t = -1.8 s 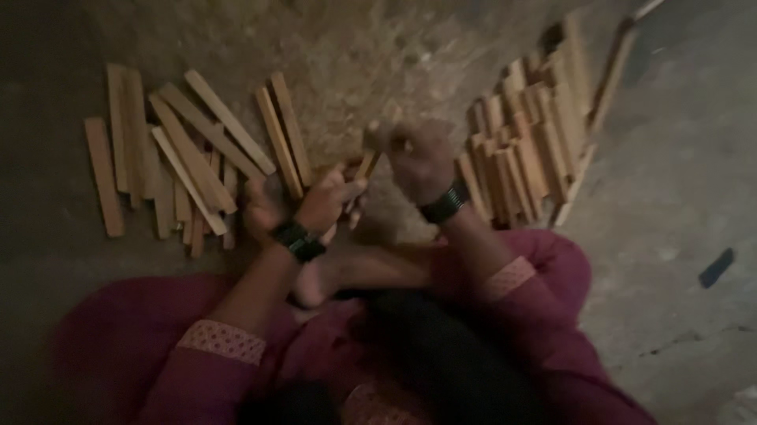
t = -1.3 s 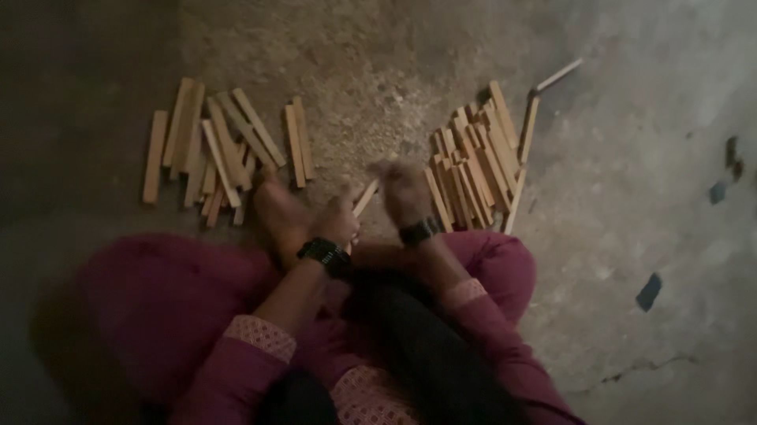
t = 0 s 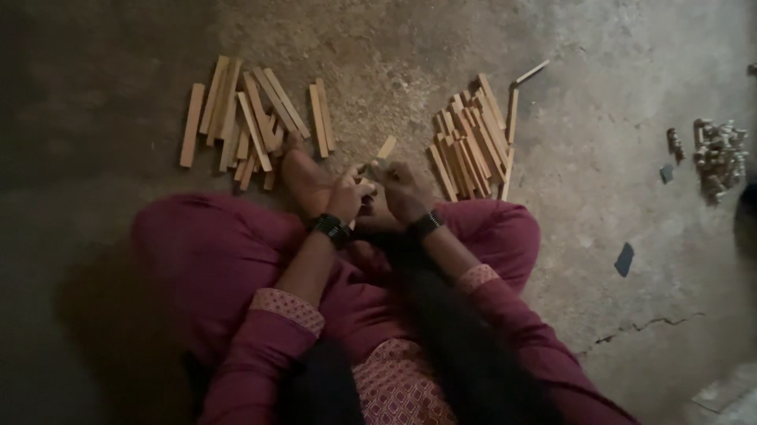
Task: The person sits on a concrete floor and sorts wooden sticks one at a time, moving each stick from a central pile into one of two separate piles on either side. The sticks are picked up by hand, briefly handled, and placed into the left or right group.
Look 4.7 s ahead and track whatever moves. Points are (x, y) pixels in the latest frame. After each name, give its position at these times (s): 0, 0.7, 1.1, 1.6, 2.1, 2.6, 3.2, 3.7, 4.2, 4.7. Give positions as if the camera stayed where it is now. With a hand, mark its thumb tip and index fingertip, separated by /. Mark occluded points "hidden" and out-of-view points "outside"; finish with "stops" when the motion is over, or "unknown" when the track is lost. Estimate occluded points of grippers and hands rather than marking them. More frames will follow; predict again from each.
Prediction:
pale wooden stick: (374, 169) (407, 174) (381, 170) (352, 163) (341, 158) (327, 164) (324, 160) (332, 171) stops
small dark sandpaper piece: (371, 172) (405, 187) (395, 187) (369, 162) (357, 157) (378, 153) (330, 171) (345, 164) (354, 153) (336, 167)
left hand: (372, 184)/(373, 166) (399, 199)/(397, 180) (372, 192)/(377, 172) (352, 174)/(353, 167) (330, 154)/(338, 166) (317, 162)/(325, 171) (302, 148)/(321, 170) (325, 170)/(324, 180) (315, 169)/(322, 174) (312, 156)/(323, 180)
right hand: (384, 170)/(384, 166) (414, 188)/(417, 177) (392, 202)/(400, 175) (371, 171)/(362, 154) (367, 158)/(362, 147) (370, 155)/(376, 150) (348, 175)/(332, 157) (347, 175)/(337, 150) (346, 164)/(340, 149) (340, 169)/(334, 159)

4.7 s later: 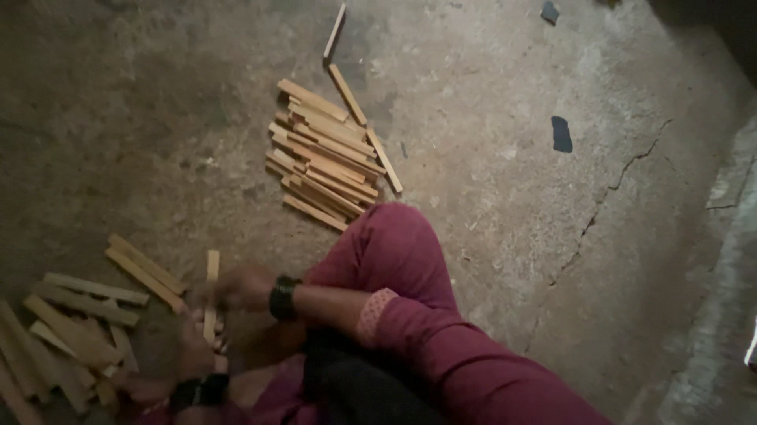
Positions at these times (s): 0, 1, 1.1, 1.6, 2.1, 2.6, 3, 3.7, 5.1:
pale wooden stick: (211, 297) (211, 307) (212, 306) (215, 296) (227, 290) (225, 297) (227, 288) stops
small dark sandpaper piece: (209, 293) (220, 267) (223, 258) (214, 290) (225, 269) (233, 251) (233, 264) (231, 266) (236, 260)
left hand: (176, 303)/(216, 303) (179, 304)/(217, 300) (181, 304)/(218, 298) (187, 300)/(221, 297) (196, 298)/(230, 292) (185, 302)/(231, 287) (233, 303)/(223, 287) (235, 290)/(228, 285) (230, 292)/(227, 286)
right hand: (213, 293)/(203, 286) (214, 284)/(205, 271) (217, 278)/(208, 266) (226, 295)/(212, 288) (228, 277)/(211, 271) (233, 269)/(223, 256) (236, 266)/(227, 260) (233, 265)/(223, 261) (236, 259)/(230, 260)

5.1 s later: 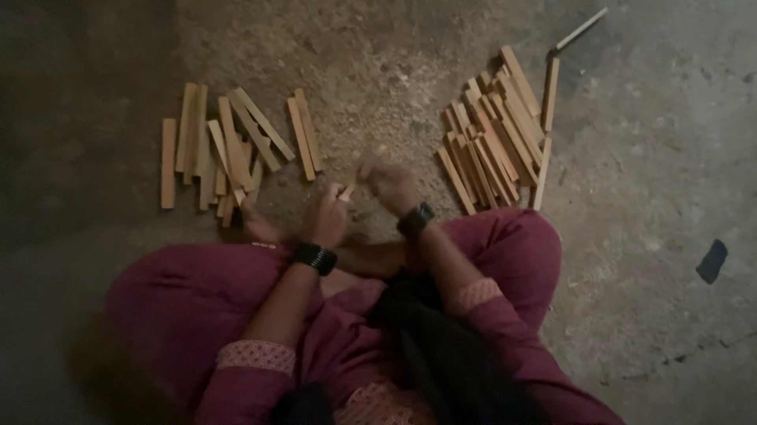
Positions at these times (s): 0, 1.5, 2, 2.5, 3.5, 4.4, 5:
pale wooden stick: (345, 194) (360, 191) (352, 175) (355, 186) (353, 179) (355, 178) (362, 180)
small dark sandpaper piece: (365, 172) (382, 161) (354, 176) (380, 155) (378, 154) (352, 183) (358, 179)
left hand: (343, 195)/(342, 188) (360, 200)/(364, 201) (348, 195)/(356, 186) (342, 183)/(352, 196) (346, 189)/(346, 194) (344, 186)/(343, 186) (353, 192)/(355, 183)
right hand: (367, 172)/(360, 169) (381, 160)/(375, 152) (370, 175)/(362, 175) (368, 168)/(361, 164) (372, 164)/(366, 163) (363, 173)/(355, 164) (366, 175)/(359, 168)

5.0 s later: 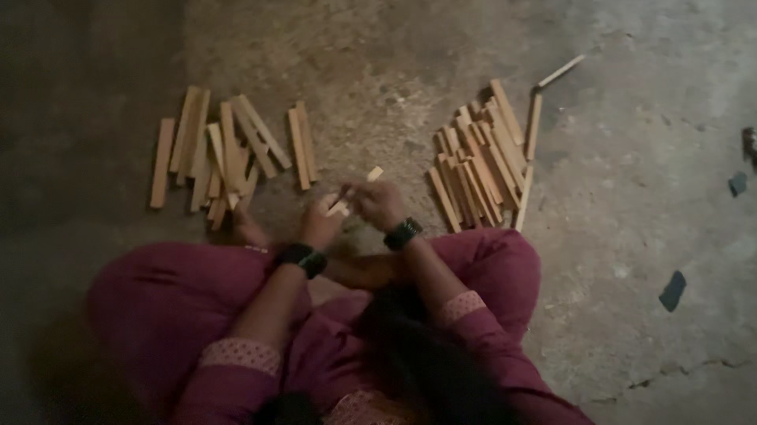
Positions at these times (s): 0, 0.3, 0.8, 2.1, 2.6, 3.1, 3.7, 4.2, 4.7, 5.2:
pale wooden stick: (352, 194) (346, 196) (347, 186) (333, 201) (342, 211) (347, 208) (350, 206) (349, 199) (341, 187) (346, 198)
small dark sandpaper piece: (349, 192) (375, 174) (385, 168) (368, 179) (355, 183) (362, 177) (372, 167) (362, 174) (344, 191) (370, 169)
left hand: (343, 205)/(345, 196) (341, 206)/(347, 192) (335, 197)/(335, 188) (340, 207)/(336, 188) (341, 199)/(349, 201) (340, 194)/(348, 215) (337, 198)/(345, 216) (351, 209)/(352, 202) (341, 205)/(330, 196) (345, 207)/(343, 193)
right hand: (358, 189)/(351, 182) (375, 173)/(370, 162) (381, 162)/(388, 146) (368, 175)/(361, 165) (357, 182)/(352, 174) (362, 182)/(355, 172) (368, 177)/(361, 168) (362, 183)/(355, 173) (354, 193)/(345, 183) (365, 178)/(358, 171)

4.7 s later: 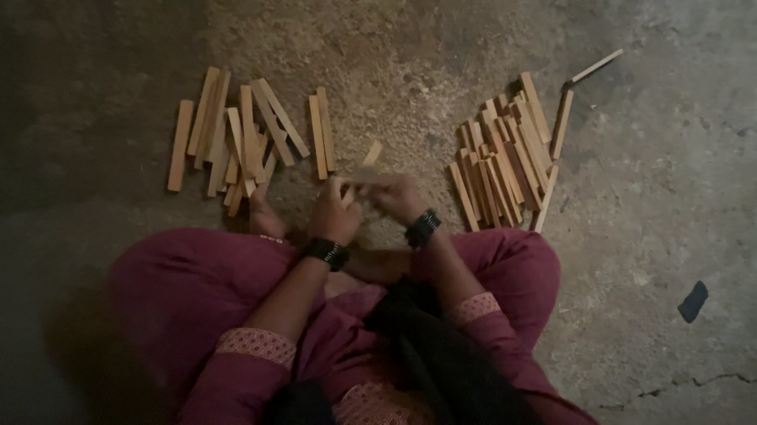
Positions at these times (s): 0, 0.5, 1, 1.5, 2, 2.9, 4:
pale wooden stick: (358, 177) (363, 189) (358, 190) (370, 175) (378, 183) (248, 106) (223, 118)
small dark sandpaper piece: (362, 182) (389, 161) (379, 155) (394, 161) (393, 167) (397, 157) (399, 154)
tan wooden stick: (318, 137) (318, 137) (318, 137) (318, 137) (318, 137) (318, 137) (334, 136)
left hand: (358, 197)/(347, 187) (362, 199)/(360, 184) (361, 187)/(363, 179) (361, 190)/(361, 179) (363, 197)/(367, 185) (246, 137)/(236, 112) (327, 153)/(320, 151)
right hand: (372, 184)/(363, 174) (384, 170)/(377, 162) (380, 184)/(376, 150) (394, 162)/(390, 147) (390, 163)/(380, 163) (404, 155)/(399, 149) (403, 155)/(397, 147)

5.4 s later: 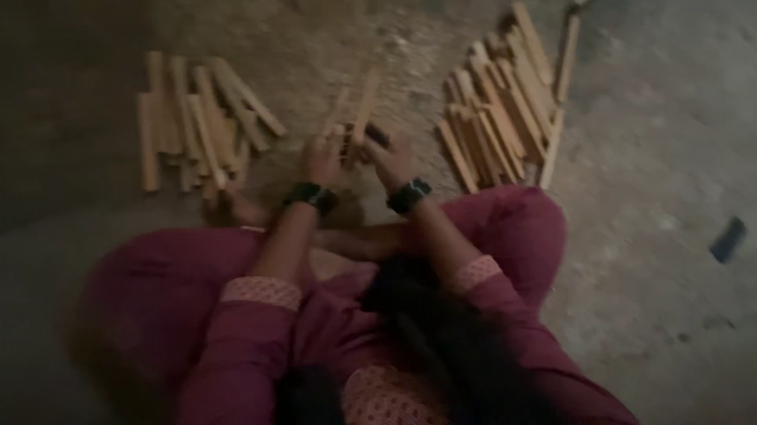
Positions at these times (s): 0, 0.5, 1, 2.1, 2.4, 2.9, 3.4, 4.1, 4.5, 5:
small dark sandpaper piece: (376, 137) (553, 121) (542, 111) (435, 108) (431, 107) (454, 119) (433, 147) hidden hidden (383, 146)
tan wooden stick: (365, 106) (585, 89) (563, 80) (316, 111) (186, 85) (180, 117) stops
tan wooden stick: (337, 112) (337, 112) (337, 112) (343, 104) (206, 84) (191, 110) stops
light brown wooden stick: (458, 157) (458, 157) (458, 157) (458, 157) (458, 157) (458, 157) (458, 157) (458, 157) (440, 141) (350, 153)
left hand: (344, 129)/(349, 132) (458, 151)/(433, 157) (440, 143)/(425, 152) (322, 133)/(304, 127) (186, 101)/(184, 98) (249, 124)/(221, 99) (390, 214)/(366, 221) (355, 234)/(337, 217) (355, 198)/(348, 175) (350, 180)/(352, 161)
right hand: (363, 134)/(362, 137) (562, 102)/(562, 100) (530, 96)/(533, 88) (439, 99)/(435, 89) (439, 94)/(438, 84) (464, 102)/(456, 96) (444, 143)/(443, 134) (471, 141)/(477, 138) (448, 138)/(459, 128) (383, 152)/(374, 128)

